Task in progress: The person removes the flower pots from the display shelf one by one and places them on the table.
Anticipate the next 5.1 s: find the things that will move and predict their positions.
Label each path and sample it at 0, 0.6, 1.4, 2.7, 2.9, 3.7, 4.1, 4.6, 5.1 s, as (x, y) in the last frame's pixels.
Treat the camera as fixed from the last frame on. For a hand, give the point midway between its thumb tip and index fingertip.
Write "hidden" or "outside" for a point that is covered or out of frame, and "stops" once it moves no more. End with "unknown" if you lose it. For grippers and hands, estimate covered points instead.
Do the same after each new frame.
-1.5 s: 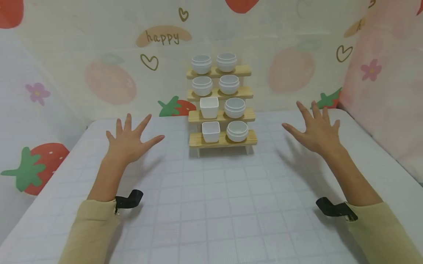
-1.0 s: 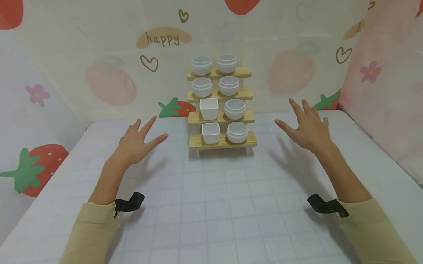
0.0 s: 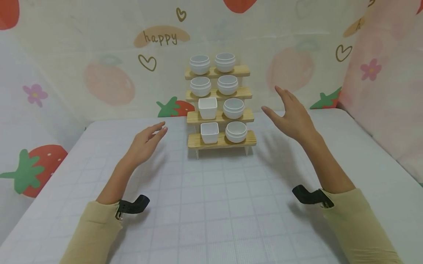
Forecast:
left hand: (167, 126) (174, 128) (182, 133) (186, 137) (187, 138) stops
right hand: (263, 100) (256, 91) (242, 81) (221, 68) (219, 67) (210, 61) (203, 61) (201, 64) (201, 66)

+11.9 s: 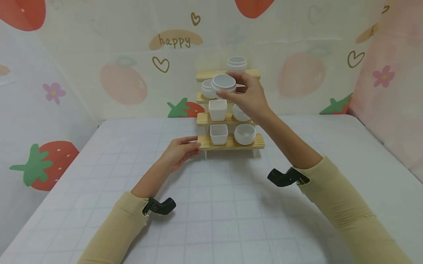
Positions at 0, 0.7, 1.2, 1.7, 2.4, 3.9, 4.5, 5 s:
round white ceramic flower pot: (223, 85) (223, 96) (227, 106) (228, 115) (229, 125) (223, 138) (220, 146) (217, 153)
right hand: (220, 87) (219, 98) (222, 106) (224, 116) (225, 125) (220, 137) (216, 144) (214, 150)

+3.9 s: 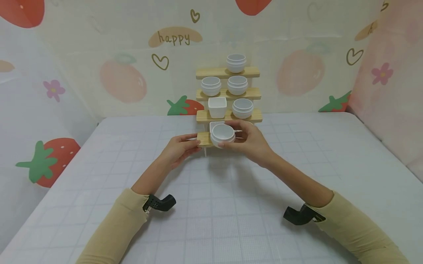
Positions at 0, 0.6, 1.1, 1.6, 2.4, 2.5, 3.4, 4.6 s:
round white ceramic flower pot: (223, 136) (219, 143) (216, 151) (214, 158) (214, 164) stops
right hand: (219, 135) (216, 142) (213, 147) (212, 154) (212, 161) (211, 161) (212, 161) (219, 159)

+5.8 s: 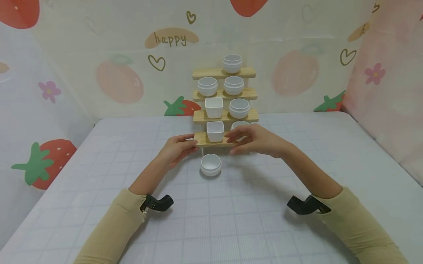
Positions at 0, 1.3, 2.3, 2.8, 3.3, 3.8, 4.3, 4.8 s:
right hand: (226, 144) (235, 123) (238, 108) (241, 100) (243, 91) (247, 82) (245, 74) (245, 69)

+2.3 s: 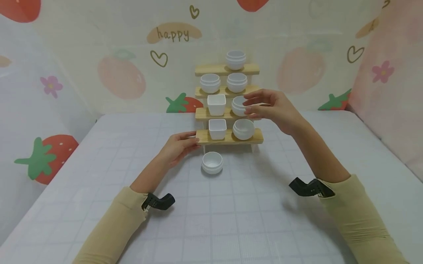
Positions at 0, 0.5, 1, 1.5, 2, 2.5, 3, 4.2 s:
right hand: (241, 106) (244, 98) (247, 88) (250, 79) (249, 71) (249, 66) (247, 64) (238, 59)

